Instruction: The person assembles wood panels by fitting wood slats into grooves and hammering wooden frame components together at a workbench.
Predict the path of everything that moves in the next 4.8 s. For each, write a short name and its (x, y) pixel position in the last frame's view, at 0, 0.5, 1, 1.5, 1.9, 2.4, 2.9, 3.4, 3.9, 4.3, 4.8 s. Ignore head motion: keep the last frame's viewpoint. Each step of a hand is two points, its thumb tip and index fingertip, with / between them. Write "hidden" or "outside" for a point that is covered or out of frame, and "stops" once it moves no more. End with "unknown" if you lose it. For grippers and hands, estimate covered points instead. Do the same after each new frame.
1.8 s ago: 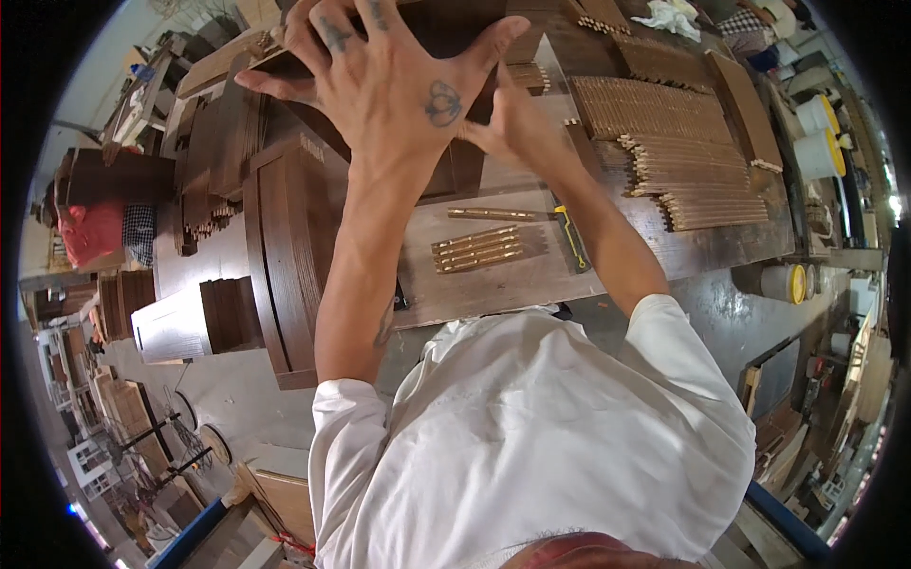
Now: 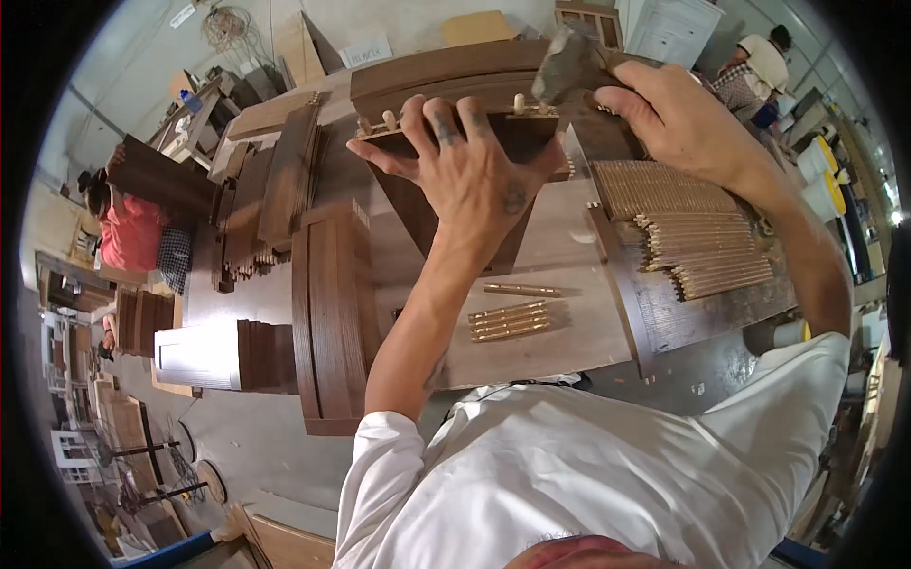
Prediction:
dark wooden framed door panel: (463, 206) (481, 195) (460, 199) (462, 201) (455, 171) (389, 179) (424, 132) (463, 174) (472, 177) (477, 186) (482, 198)
hammer with yellow and black handle: (626, 88) (587, 72) (413, 36) (406, 100) (636, 209) (602, 298) (601, 302) (602, 321) stops
short grooved wooden rail: (521, 290) (521, 290) (521, 290) (521, 290) (521, 290) (521, 290) (521, 290) (521, 290) (525, 288) (727, 106) (714, 75)
left hand: (555, 145)/(469, 115) (508, 158)/(427, 116) (437, 163)/(420, 144) (439, 160)/(421, 146) (413, 125)/(396, 110) (234, 30)/(248, 40) (354, 68)/(340, 61) (419, 146)/(404, 132) (426, 166)/(411, 155) (441, 131)/(424, 121) (453, 144)/(436, 139)
right hand: (617, 66)/(645, 68) (570, 90)/(599, 87) (439, 4)/(478, 16) (426, 83)/(461, 65) (619, 151)/(626, 164) (589, 299)/(596, 289) (590, 306)/(598, 286) (567, 300)/(569, 278) (551, 287)/(555, 278) (740, 134)/(729, 113) (743, 43)/(697, 14)

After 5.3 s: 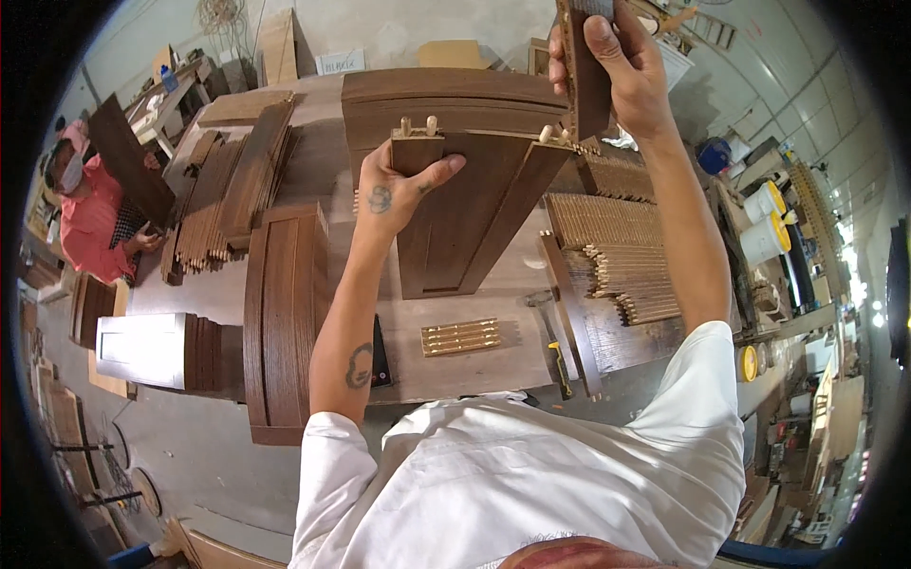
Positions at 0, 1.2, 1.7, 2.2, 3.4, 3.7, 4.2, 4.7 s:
dark wooden framed door panel: (463, 206) (453, 204) (451, 216) (474, 202) (473, 202) (460, 202) (471, 204) (457, 135)
short grooved wooden rail: (587, 64) (425, 97) (415, 111) (495, 100) (495, 111) (470, 106) (486, 119) outside
left hand: (456, 163)/(442, 147) (466, 159)/(453, 141) (478, 164)/(460, 144) (478, 151)/(461, 135) (461, 156)/(449, 132) (464, 156)/(447, 131) (455, 183)/(441, 164) (432, 183)/(422, 175)
right hand: (606, 20)/(572, 5) (454, 112)/(441, 74) (460, 128)/(442, 86) outside unknown

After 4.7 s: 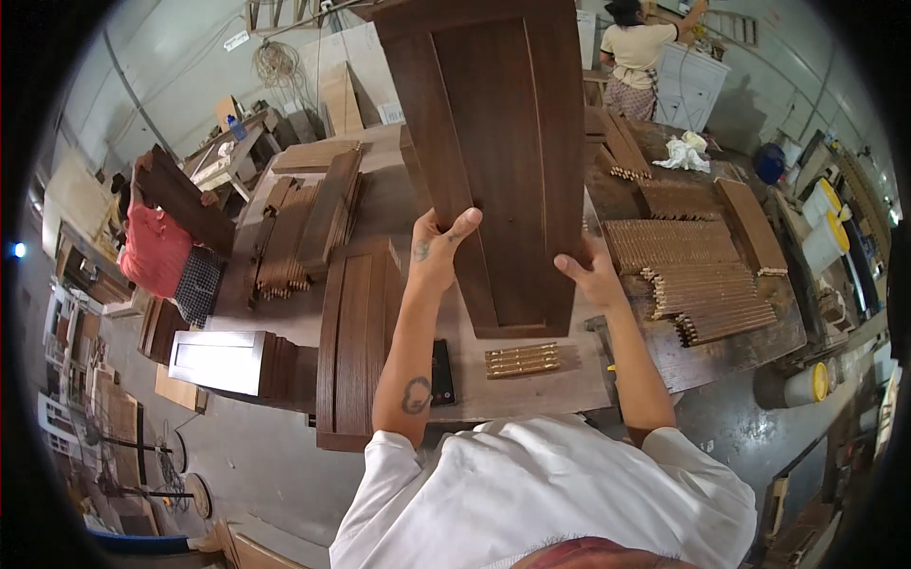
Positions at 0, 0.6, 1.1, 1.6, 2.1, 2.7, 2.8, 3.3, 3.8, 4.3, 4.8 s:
dark wooden framed door panel: (501, 171) (529, 196) (527, 237) (524, 289) (546, 139) (512, 213) (506, 215) (536, 229) stops
hammer with yellow and black handle: (604, 349) (604, 349) (604, 349) (604, 349) (604, 349) (604, 349) (604, 349) (607, 343) (676, 276) (556, 80) (533, 123)
short grooved wooden rail: (477, 11) (515, 40) (529, 33) (544, 25) (560, 18) (499, 115) (497, 118) (541, 168) (555, 167) (559, 171) (546, 176)
left hand: (482, 213)/(476, 208) (505, 280)/(491, 263) (504, 221)/(485, 203) (481, 171)/(487, 180) (509, 226)/(522, 194) (436, 139)/(432, 132) (438, 143)/(432, 135) (487, 202)/(475, 175) (497, 193)/(498, 188) (525, 194)/(520, 184) (532, 198)/(525, 188)
right hand: (559, 256)/(564, 220) (571, 304)/(572, 273) (575, 256)/(579, 232) (572, 213)/(567, 200) (522, 217)/(547, 160) (554, 211)/(547, 199) (552, 213)/(546, 198) (597, 340)/(613, 318) (689, 234)/(671, 245) (558, 71)/(570, 75) (534, 134)/(536, 117)

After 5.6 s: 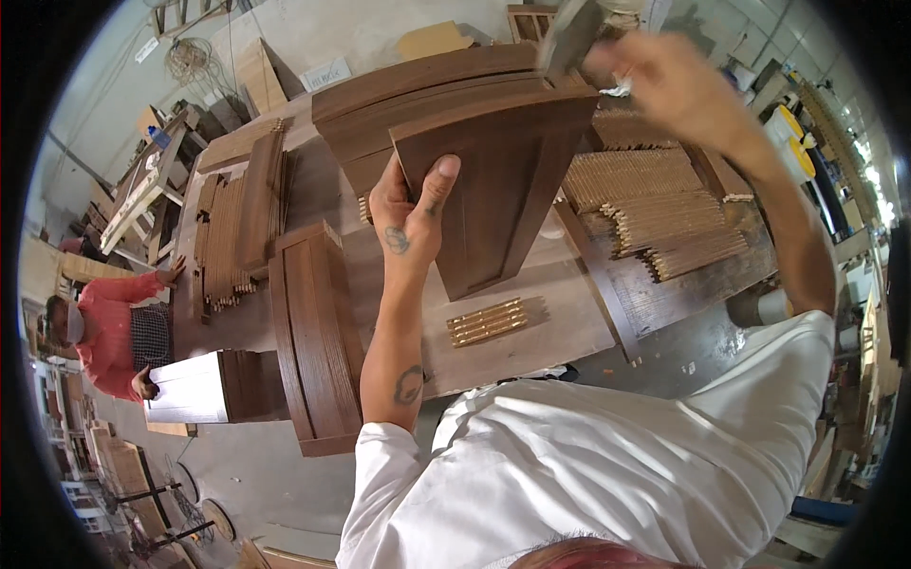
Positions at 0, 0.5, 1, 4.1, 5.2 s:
dark wooden framed door panel: (491, 192) (485, 193) (389, 229) (315, 341) (315, 341)
hammer with yellow and black handle: (626, 64) (652, 98) (552, 264) (552, 270) (562, 276)
left hand: (448, 161)/(438, 142) (460, 215)/(446, 201) (278, 104)/(292, 109) outside (408, 316)/(405, 313)
right hand: (603, 53)/(617, 60) (610, 65)/(626, 74) (525, 248)/(528, 240) (552, 283)/(555, 267) (522, 272)/(533, 261)

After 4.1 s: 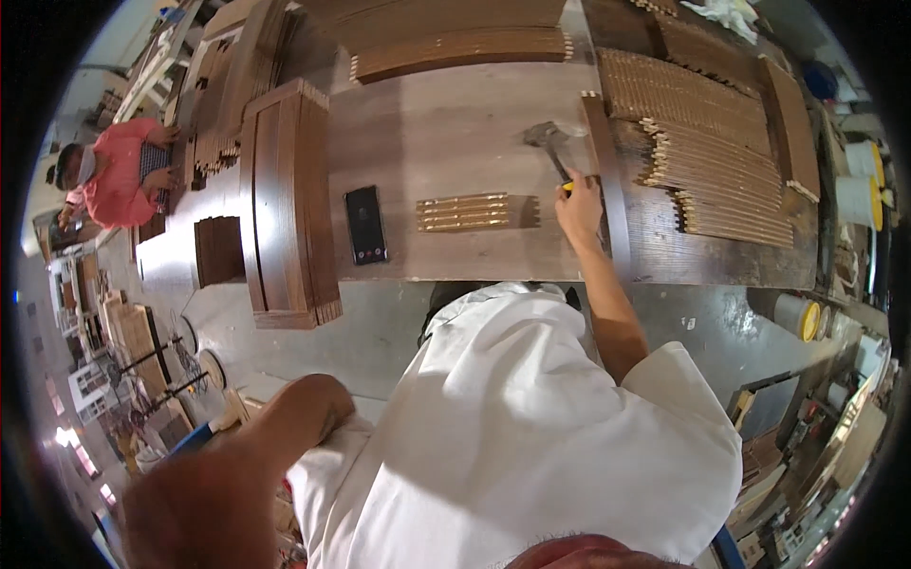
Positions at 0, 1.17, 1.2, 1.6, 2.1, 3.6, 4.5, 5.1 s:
hammer with yellow and black handle: (564, 174) (578, 187) stops
thin flat dark wooden board: outside outside outside outside outside (429, 109) (427, 118) (427, 120)
left hand: outside/(155, 551) (381, 187)/(386, 180) (366, 177)/(372, 171) outside outside (448, 214)/(419, 179) stops
right hand: (561, 188)/(571, 171) (523, 167)/(544, 157) (544, 141)/(562, 133) outside outside (469, 27)/outside (463, 70)/(485, 7) (466, 55)/outside

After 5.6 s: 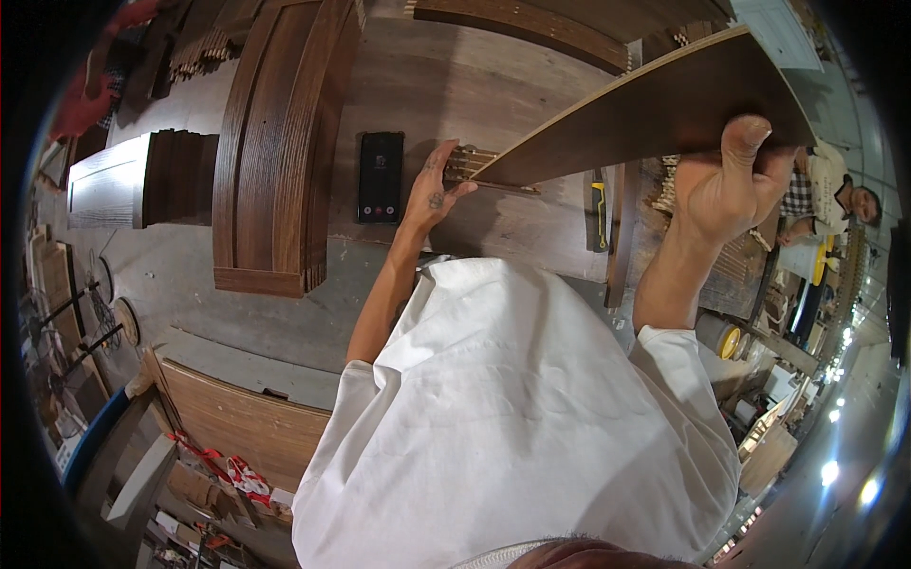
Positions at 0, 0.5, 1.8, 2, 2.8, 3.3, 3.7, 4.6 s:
thin flat dark wooden board: (641, 117) (637, 119) (696, 148) (685, 151) (697, 165) (662, 155) (678, 188) (646, 215)
long wooden stile with dowels: (520, 28) (520, 28) (520, 28) (520, 28) (520, 28) (513, 46) (543, 51) (564, 43)
left hand: (476, 186)/(456, 142) (477, 186)/(457, 143) (448, 199)/(461, 180) (444, 200)/(457, 182) (447, 139)/(446, 122) (415, 17)/(406, 18) (441, 28)/(437, 35) outside
right hand: (757, 121)/(764, 86) (745, 134)/(760, 94) (712, 149)/(746, 106) (702, 152)/(750, 129) (736, 233)/(760, 185) (693, 283)/(770, 216) (730, 260)/(770, 209) (673, 228)/(705, 204)

